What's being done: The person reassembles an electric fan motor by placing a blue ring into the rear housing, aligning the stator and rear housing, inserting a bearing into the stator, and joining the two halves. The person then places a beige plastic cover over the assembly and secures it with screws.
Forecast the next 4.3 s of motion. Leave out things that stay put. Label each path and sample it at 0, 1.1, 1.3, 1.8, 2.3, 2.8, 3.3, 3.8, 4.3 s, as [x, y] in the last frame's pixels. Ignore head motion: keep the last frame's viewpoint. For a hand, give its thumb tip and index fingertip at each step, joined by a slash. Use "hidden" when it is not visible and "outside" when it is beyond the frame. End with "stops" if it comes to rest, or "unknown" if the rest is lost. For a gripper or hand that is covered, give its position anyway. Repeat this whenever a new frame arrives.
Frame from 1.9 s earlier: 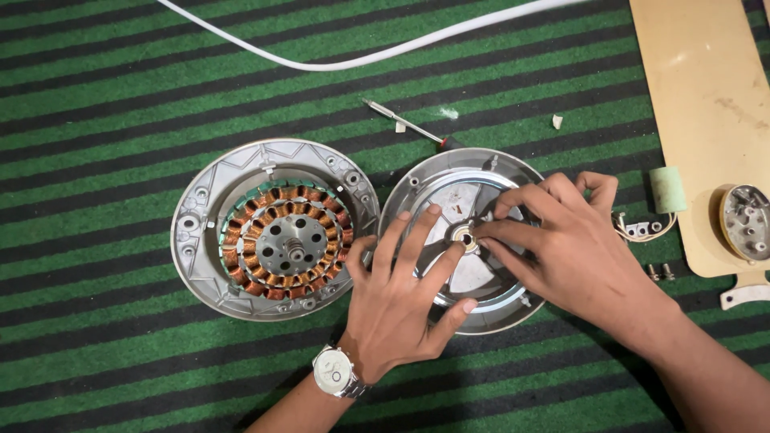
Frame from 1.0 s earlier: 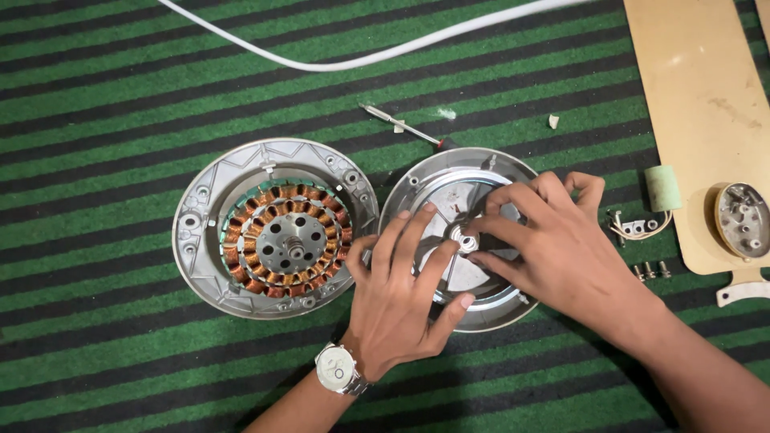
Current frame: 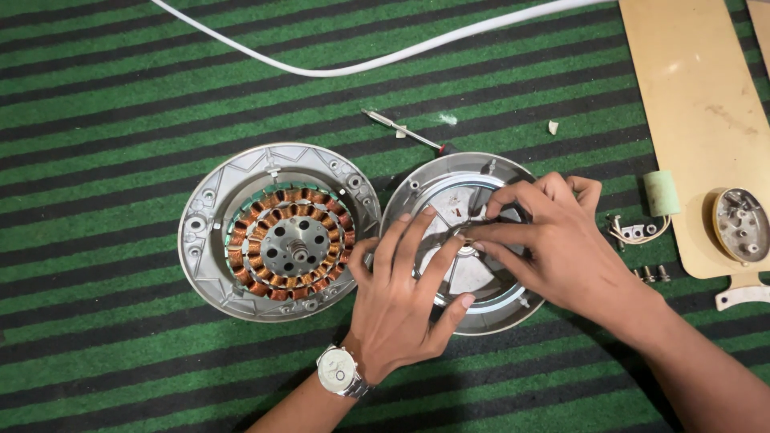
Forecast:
right hand: [481, 254]/[468, 238] [486, 249]/[483, 232] [485, 250]/[480, 228] [482, 256]/[476, 236] stops

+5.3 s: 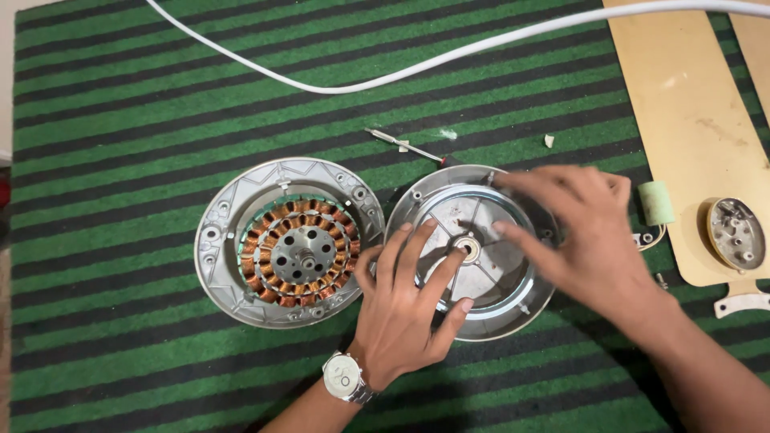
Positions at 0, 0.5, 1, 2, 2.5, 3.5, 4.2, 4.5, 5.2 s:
beige motor housing half with copper stator: [291, 242] [291, 242] [291, 242] [339, 220] [383, 247] [430, 220] [455, 215] [451, 217] [416, 228]
maroon and silver rotor housing half: [473, 253] [475, 257] [487, 255] [503, 225] [499, 210] [503, 196] [518, 199] [510, 203] [460, 215]
small metal bearing: [467, 249] [467, 254] [477, 253] [495, 225] [493, 210] [486, 198] hidden hidden hidden
left hand: [465, 303]/[458, 253] [465, 348]/[474, 279] [484, 350]/[466, 280] [267, 221]/[305, 189] [366, 279]/[337, 175] [463, 240]/[385, 142] [495, 248]/[417, 148] [491, 250]/[417, 144] [423, 266]/[382, 155]
right hand: [501, 234]/[504, 182] [539, 175]/[513, 182] [575, 200]/[521, 198] [589, 238]/[532, 183] [541, 241]/[553, 116] [556, 238]/[531, 159] [526, 315]/[483, 233] [508, 323]/[481, 199] [463, 338]/[477, 144]

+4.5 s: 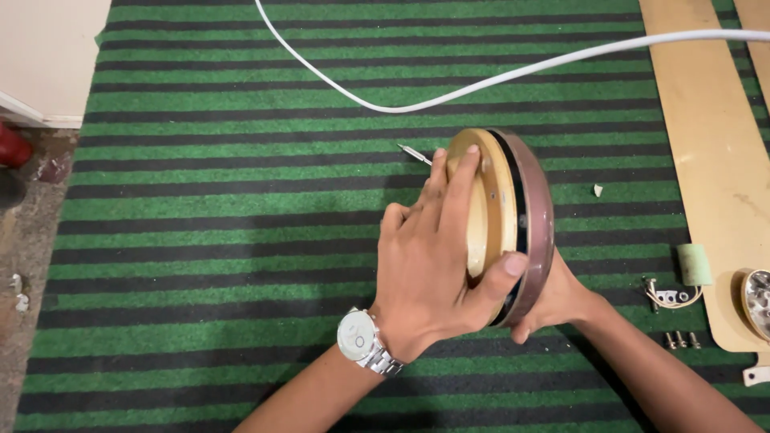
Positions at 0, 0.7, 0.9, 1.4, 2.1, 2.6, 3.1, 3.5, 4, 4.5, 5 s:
beige motor housing half with copper stator: [484, 219] [454, 224] [447, 225] [423, 228] [380, 229] [423, 230] [426, 238] [422, 242] [425, 264] [432, 291] [440, 284]
maroon and silver rotor housing half: [533, 226] [488, 226] [482, 222] [457, 227] [423, 244] [440, 262] [440, 268] [436, 271] [437, 286] [454, 332] hidden
left hand: [519, 252]/[460, 150] [456, 255]/[426, 155] [454, 257]/[421, 156] [448, 287]/[412, 155] [390, 314]/[380, 192] [339, 282]/[361, 242] [335, 286]/[354, 258] [333, 293]/[351, 262] [342, 315]/[356, 268] [398, 370]/[383, 323] [472, 363]/[443, 339]
right hand: [519, 341]/[505, 219] [477, 342]/[512, 161] [473, 339]/[506, 161] [435, 342]/[501, 169] [478, 137]/[430, 150] [542, 213]/[499, 210] [543, 222]/[505, 224] [536, 219]/[504, 229] [539, 238]/[500, 228] [508, 202]/[487, 223] [489, 189]/[480, 203]

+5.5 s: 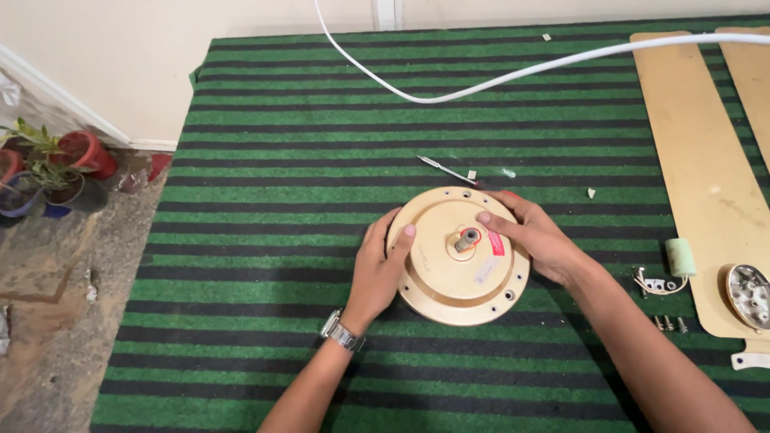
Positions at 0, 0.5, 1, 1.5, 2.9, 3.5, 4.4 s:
left hand: [409, 225]/[396, 205] [403, 221]/[404, 211] [401, 222]/[402, 212] [401, 221]/[403, 209] [388, 228]/[402, 211] stops
right hand: [479, 218]/[473, 198] [486, 219]/[479, 194] [494, 213]/[489, 193] [496, 210]/[496, 195] [497, 216]/[471, 218] stops

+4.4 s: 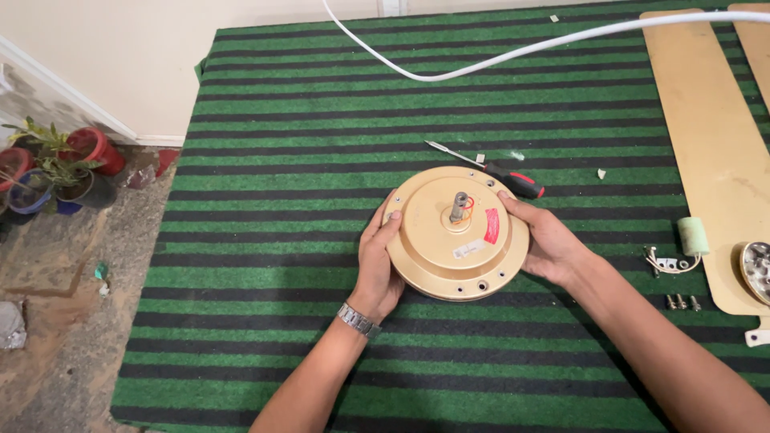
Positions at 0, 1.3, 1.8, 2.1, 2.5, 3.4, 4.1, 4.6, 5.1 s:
beige motor housing half with copper stator: [456, 233] [457, 235] [463, 242] [463, 243] [464, 242] [471, 240] [477, 239] [480, 233] [479, 232]
left hand: [395, 212]/[403, 192] [396, 212]/[401, 190] [408, 215]/[407, 192] [390, 212]/[408, 195] [379, 214]/[410, 195] [386, 213]/[416, 192] [410, 224]/[426, 193] stops
right hand: [503, 196]/[478, 203] [506, 197]/[481, 199] [506, 193]/[492, 203] [506, 215]/[504, 179] [476, 252]/[467, 218] [483, 246]/[482, 231] [490, 257]/[490, 192] [498, 246]/[511, 179] [495, 243]/[513, 181]

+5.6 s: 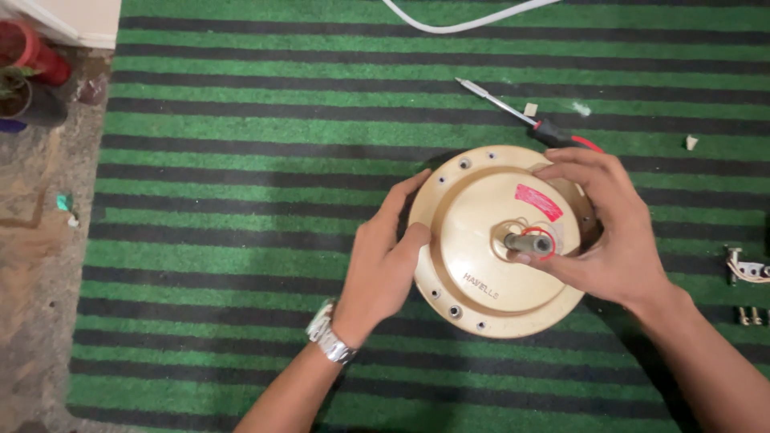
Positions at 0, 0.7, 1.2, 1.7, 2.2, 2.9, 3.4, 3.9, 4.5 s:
beige motor housing half with copper stator: [499, 242] [494, 238] [484, 188] [480, 186] [476, 175] [481, 173] [473, 170] [495, 166] [519, 168]
left hand: [420, 227]/[420, 176] [421, 243]/[402, 201] [415, 188]/[396, 152] [408, 185]/[394, 153] [402, 180]/[393, 146] [404, 168]/[395, 137] [397, 170]/[390, 142] [478, 245]/[473, 205] [526, 272]/[553, 259]
right hand: [518, 256]/[542, 175] [539, 231]/[563, 168] [530, 179]/[554, 118] [523, 175]/[548, 117] [521, 167]/[545, 108] [525, 162]/[553, 104] [534, 160]/[555, 107] outside [769, 329]/outside

